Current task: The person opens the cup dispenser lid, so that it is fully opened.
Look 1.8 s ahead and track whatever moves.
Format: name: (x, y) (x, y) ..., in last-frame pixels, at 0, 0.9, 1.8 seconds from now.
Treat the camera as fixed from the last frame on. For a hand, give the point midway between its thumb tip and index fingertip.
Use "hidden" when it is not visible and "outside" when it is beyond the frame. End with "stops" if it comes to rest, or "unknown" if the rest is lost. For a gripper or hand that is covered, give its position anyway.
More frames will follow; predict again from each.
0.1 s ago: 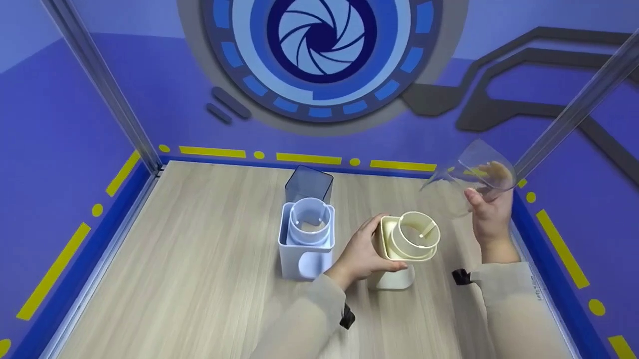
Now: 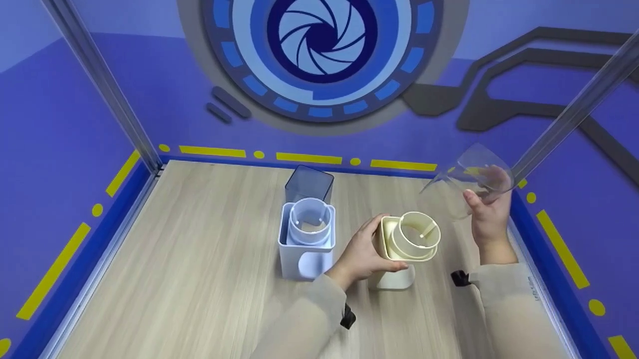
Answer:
clear plastic dispenser lid: (468, 181) (448, 202) (443, 205)
right hand: (478, 183) (454, 204) (450, 212)

